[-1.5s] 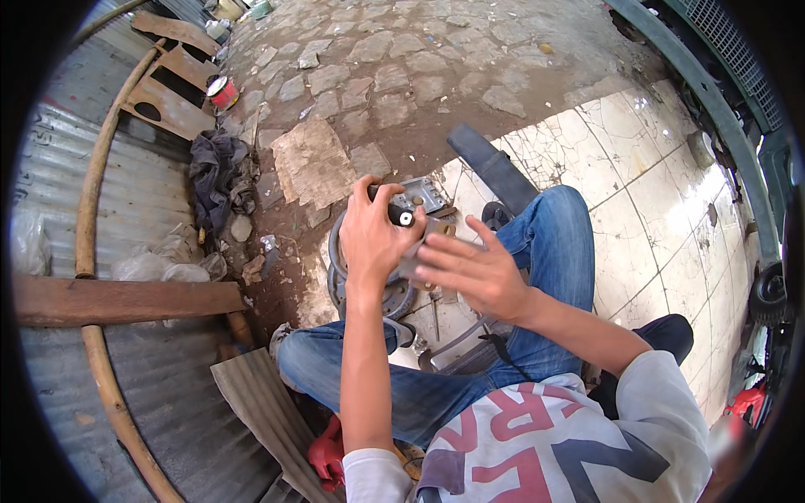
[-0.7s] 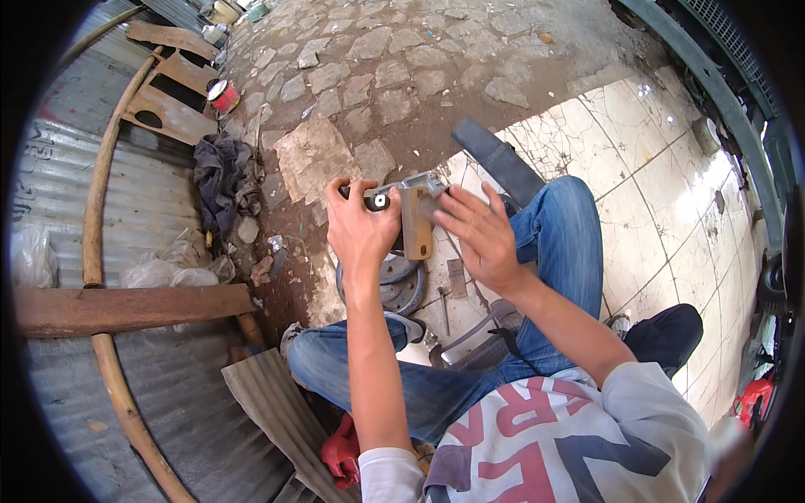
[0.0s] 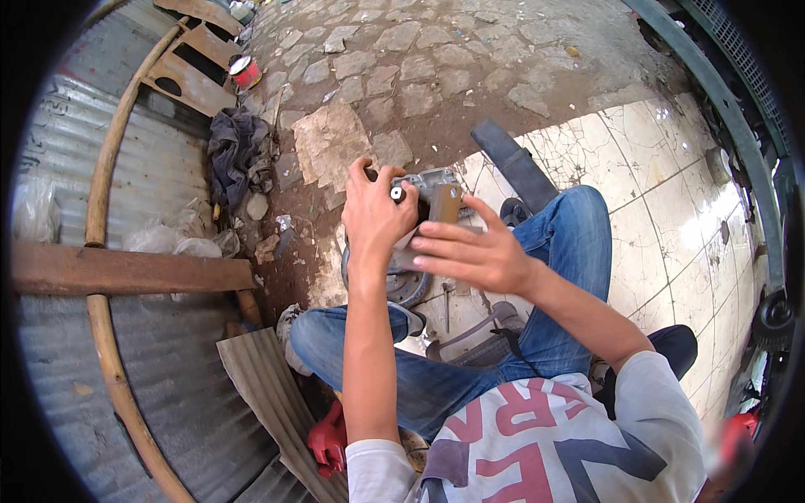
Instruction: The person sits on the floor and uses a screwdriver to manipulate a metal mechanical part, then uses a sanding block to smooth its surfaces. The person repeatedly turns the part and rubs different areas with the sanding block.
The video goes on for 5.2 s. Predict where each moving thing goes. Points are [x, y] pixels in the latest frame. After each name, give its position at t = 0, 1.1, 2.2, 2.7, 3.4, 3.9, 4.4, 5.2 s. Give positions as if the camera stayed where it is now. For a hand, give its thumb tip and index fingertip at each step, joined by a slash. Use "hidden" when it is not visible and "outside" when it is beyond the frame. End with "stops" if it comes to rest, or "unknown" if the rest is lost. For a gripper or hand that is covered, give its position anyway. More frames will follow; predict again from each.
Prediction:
metal mechanical part with rusty bracket and black lever: [425, 209] [408, 209] [350, 224] [364, 232] [360, 235] [367, 230] [371, 226] [363, 233]
brown sanding block: [415, 255] [467, 168] [440, 227] [399, 217] [394, 235] [401, 231] [405, 234] [399, 246]
left hand: [406, 185]/[397, 175] [390, 185]/[376, 187] [338, 209]/[324, 198] [350, 220]/[333, 204] stops
right hand: [458, 238]/[428, 234] [494, 206]/[467, 183] [451, 247]/[437, 219] [409, 243]/[394, 210] [406, 273]/[384, 228] [409, 263]/[395, 221] [409, 265]/[396, 228] [400, 276]/[387, 245]

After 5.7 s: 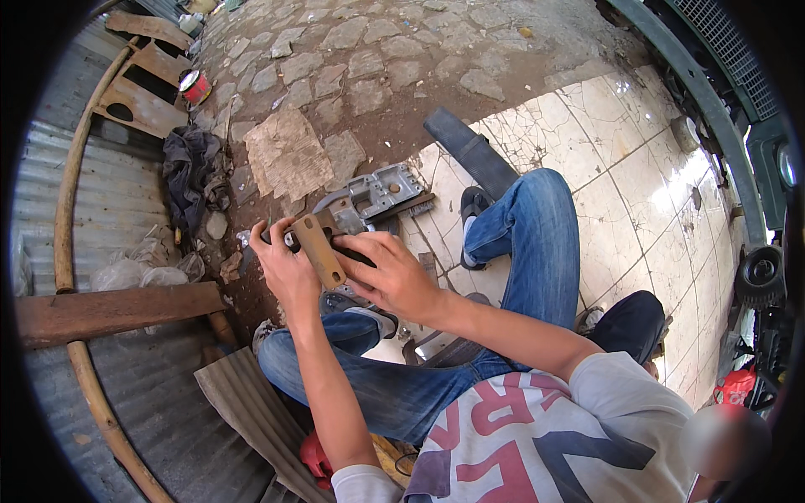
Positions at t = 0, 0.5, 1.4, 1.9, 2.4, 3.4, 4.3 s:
metal mechanical part with rusty bracket and black lever: [316, 246] [320, 251] [314, 249] [326, 246] [317, 248] [331, 236] [324, 239]
brown sanding block: [352, 255] [354, 267] [354, 268] [365, 254] [359, 271] [365, 279] [357, 251]
right hand: [354, 286]/[335, 253] [364, 294]/[339, 265] [353, 296]/[338, 259] [371, 279]/[364, 241] [363, 293]/[355, 252] [372, 286]/[358, 255] [363, 291]/[342, 255]

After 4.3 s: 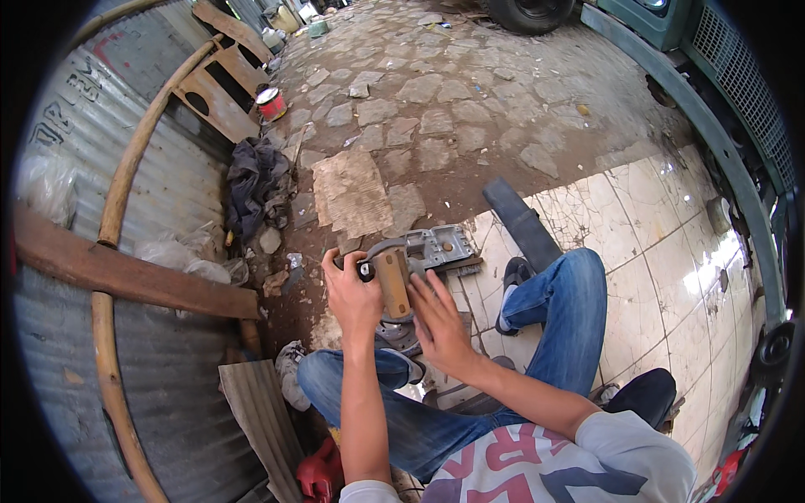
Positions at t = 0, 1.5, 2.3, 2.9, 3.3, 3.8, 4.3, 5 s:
metal mechanical part with rusty bracket and black lever: [386, 279] [400, 267] [410, 267] [410, 266] [410, 267] [418, 266] [420, 265] [394, 280]
brown sanding block: [416, 296] [430, 319] [441, 315] [447, 312] [449, 313] [452, 312] [452, 311] [414, 328]
left hand: [373, 268]/[361, 256] [373, 255]/[365, 247] [382, 253]/[364, 234] [402, 261]/[368, 243] [397, 256]/[367, 242] [400, 252]/[361, 231] [397, 253]/[368, 235] [365, 254]/[360, 255]
right hand: [413, 331]/[404, 296] [416, 322]/[423, 283] [424, 318]/[434, 280] [434, 311]/[440, 273] [435, 313]/[440, 276] [431, 315]/[442, 280] [435, 316]/[445, 276] [387, 339]/[411, 279]

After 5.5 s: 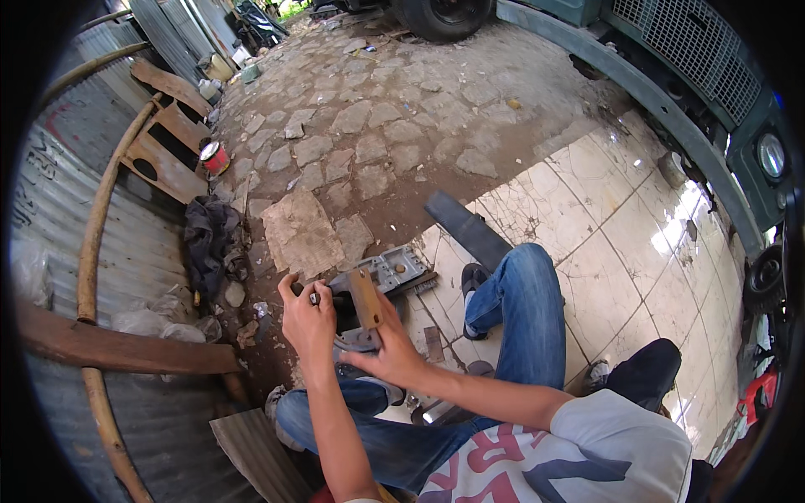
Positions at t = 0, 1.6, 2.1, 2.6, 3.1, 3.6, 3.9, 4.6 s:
metal mechanical part with rusty bracket and black lever: [351, 303] [339, 304] [347, 306] [353, 296] [348, 299] [350, 287] [350, 297] [351, 296]
brown sanding block: [375, 336] [340, 319] [352, 310] [352, 301] [356, 307] [353, 292] [352, 291] [344, 324]
left hand: [318, 286]/[319, 287] [311, 292]/[310, 293] [324, 284]/[324, 284] [340, 277]/[334, 277] [330, 277]/[331, 275] [336, 270]/[323, 272] [336, 277]/[327, 275] [333, 280]/[331, 275]
right hand: [344, 354]/[359, 292] [363, 351]/[338, 296] [386, 344]/[353, 318] [383, 342]/[355, 312] [383, 343]/[357, 314] [376, 326]/[353, 294] [380, 324]/[352, 301] [380, 334]/[350, 314]

